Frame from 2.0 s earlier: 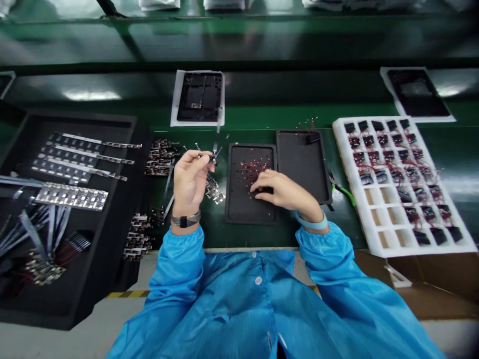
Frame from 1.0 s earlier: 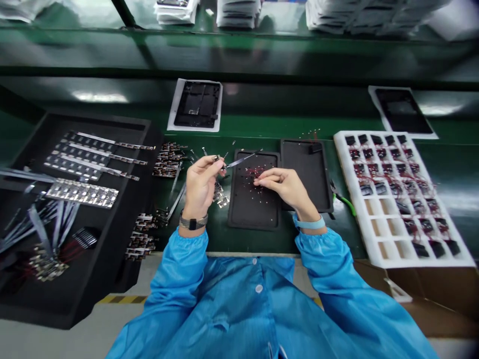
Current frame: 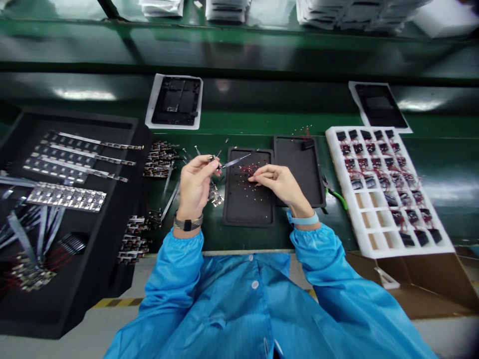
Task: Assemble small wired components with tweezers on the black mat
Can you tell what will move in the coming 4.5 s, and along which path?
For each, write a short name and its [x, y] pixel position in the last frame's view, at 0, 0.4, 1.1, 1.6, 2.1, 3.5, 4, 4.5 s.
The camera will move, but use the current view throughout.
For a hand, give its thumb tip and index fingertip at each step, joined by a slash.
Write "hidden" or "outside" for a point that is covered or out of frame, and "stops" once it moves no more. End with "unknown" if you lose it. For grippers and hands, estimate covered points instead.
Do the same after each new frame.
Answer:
small circuit board with ribbon cable and wires: [219, 166] [221, 167] [244, 182] [247, 191] [247, 193] [241, 164] [284, 137] [316, 116]
left hand: [219, 163]/[214, 160] [222, 164]/[218, 161] [242, 183]/[244, 177] [247, 192]/[250, 189] [246, 193]/[249, 191] [255, 171]/[265, 158] unknown
right hand: [254, 177]/[255, 176] [254, 178]/[255, 178] [252, 186]/[251, 189] [250, 194]/[250, 198] [249, 196]/[249, 200] [302, 152]/[297, 154] [327, 151]/[319, 153] [323, 151]/[315, 153]

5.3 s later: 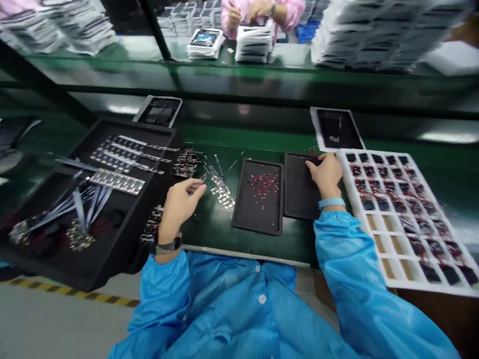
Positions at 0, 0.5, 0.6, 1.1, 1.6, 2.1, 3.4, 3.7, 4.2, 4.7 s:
small circuit board with ribbon cable and wires: hidden hidden [221, 191] [230, 174] [259, 178] [259, 185] [258, 193] stops
left hand: [205, 187]/[204, 185] [223, 193]/[224, 189] [224, 194]/[225, 192] [230, 178]/[230, 177] [260, 182]/[257, 181] [259, 186]/[258, 185] [259, 194]/[256, 192] stops
right hand: [307, 163]/[317, 158] [316, 161]/[315, 159] [318, 159]/[317, 159] [295, 161]/[293, 162] [272, 175]/[270, 179] [262, 188]/[259, 192] [258, 195]/[259, 199] stops

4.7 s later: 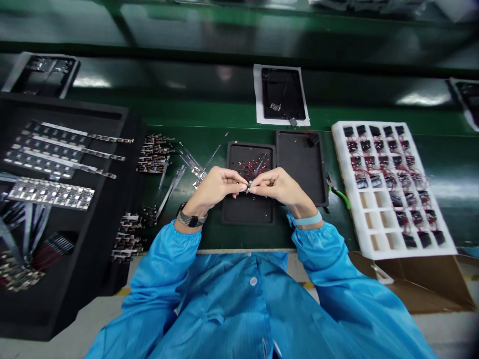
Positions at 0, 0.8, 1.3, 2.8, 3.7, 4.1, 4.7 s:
small circuit board with ribbon cable and wires: [249, 185] [223, 159] [212, 157] [216, 153] [242, 189] stops
left hand: [249, 190]/[247, 187] [225, 164]/[221, 158] [217, 160]/[215, 156] [220, 160]/[215, 148] [241, 189]/[245, 188] [241, 191]/[244, 191] [241, 192]/[243, 192]
right hand: [249, 190]/[252, 194] [257, 185]/[254, 182] [250, 173]/[255, 168] [256, 164]/[256, 163] [245, 193]/[245, 195] [247, 196]/[246, 198] [246, 197]/[246, 199]

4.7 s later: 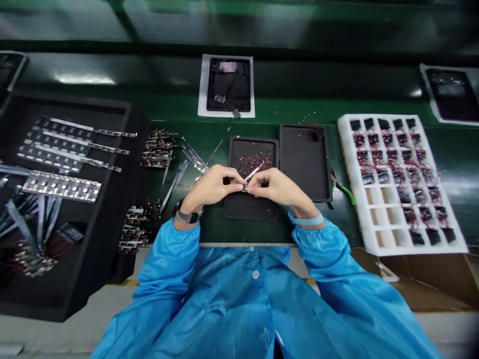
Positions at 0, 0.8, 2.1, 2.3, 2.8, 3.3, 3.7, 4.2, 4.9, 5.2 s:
small circuit board with ribbon cable and wires: [245, 185] [245, 188] [184, 209] [171, 210] [156, 214] [149, 210] [153, 207] [163, 211] [170, 206] [168, 209]
small black wired speaker: hidden hidden hidden [189, 220] [182, 215] [180, 215] [178, 213] [187, 206] [192, 207] [191, 211]
left hand: [243, 187]/[246, 187] [243, 189]/[245, 188] [183, 200]/[183, 196] [170, 202]/[170, 199] [156, 206]/[156, 200] [150, 203]/[153, 199] [153, 203]/[160, 203] [162, 201]/[166, 200] [169, 206]/[173, 210] [164, 200]/[165, 196]
right hand: [249, 191]/[249, 194] [246, 192]/[247, 194] [241, 193]/[237, 183] [207, 222]/[196, 200] [187, 217]/[181, 216] [190, 212]/[187, 211] [182, 216]/[185, 213] [193, 207]/[188, 202] [194, 209]/[193, 202] [207, 203]/[203, 192]

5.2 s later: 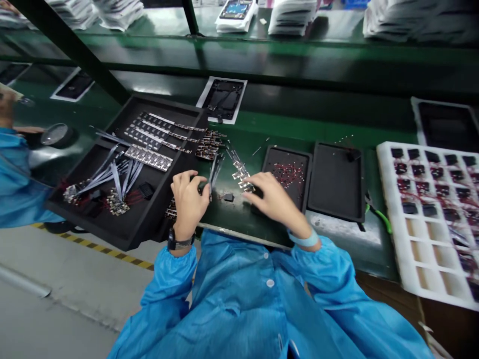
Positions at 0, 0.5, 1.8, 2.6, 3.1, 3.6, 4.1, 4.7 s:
small circuit board with ribbon cable and wires: hidden [241, 170] [273, 163] [282, 168] [284, 172] [285, 175] [282, 181] [283, 181]
left hand: [208, 185]/[208, 183] [241, 169]/[238, 169] [274, 162]/[266, 160] [283, 170]/[277, 163] [286, 173]/[281, 171] [287, 175]/[283, 172] [286, 179]/[283, 177] [284, 180]/[281, 178]
right hand: [244, 194]/[242, 184] [366, 161]/[370, 158] [297, 168]/[296, 175] [290, 173]/[289, 178] [285, 177]/[283, 182] [284, 180]/[283, 184] [283, 184]/[283, 189] [282, 184]/[282, 188]

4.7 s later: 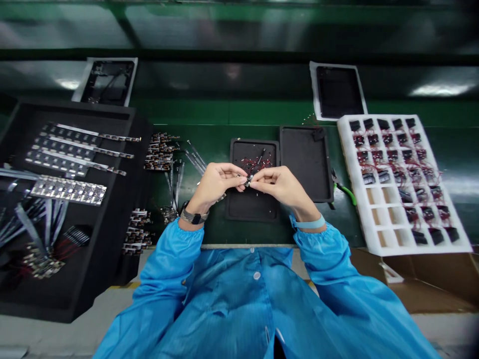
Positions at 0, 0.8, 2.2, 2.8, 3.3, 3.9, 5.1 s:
small circuit board with ribbon cable and wires: [249, 181] [250, 183] [207, 154] [220, 161] [228, 167] [244, 186] [243, 190]
left hand: [249, 180]/[247, 177] [251, 183]/[247, 179] [208, 155]/[205, 147] [220, 161]/[218, 155] [230, 172]/[229, 161] [243, 188]/[245, 184] [243, 192]/[242, 191]
right hand: [248, 185]/[250, 187] [249, 189]/[251, 189] [251, 162]/[248, 164] [256, 164]/[254, 165] [252, 178]/[255, 179] [247, 190]/[248, 191] [245, 194]/[244, 195]

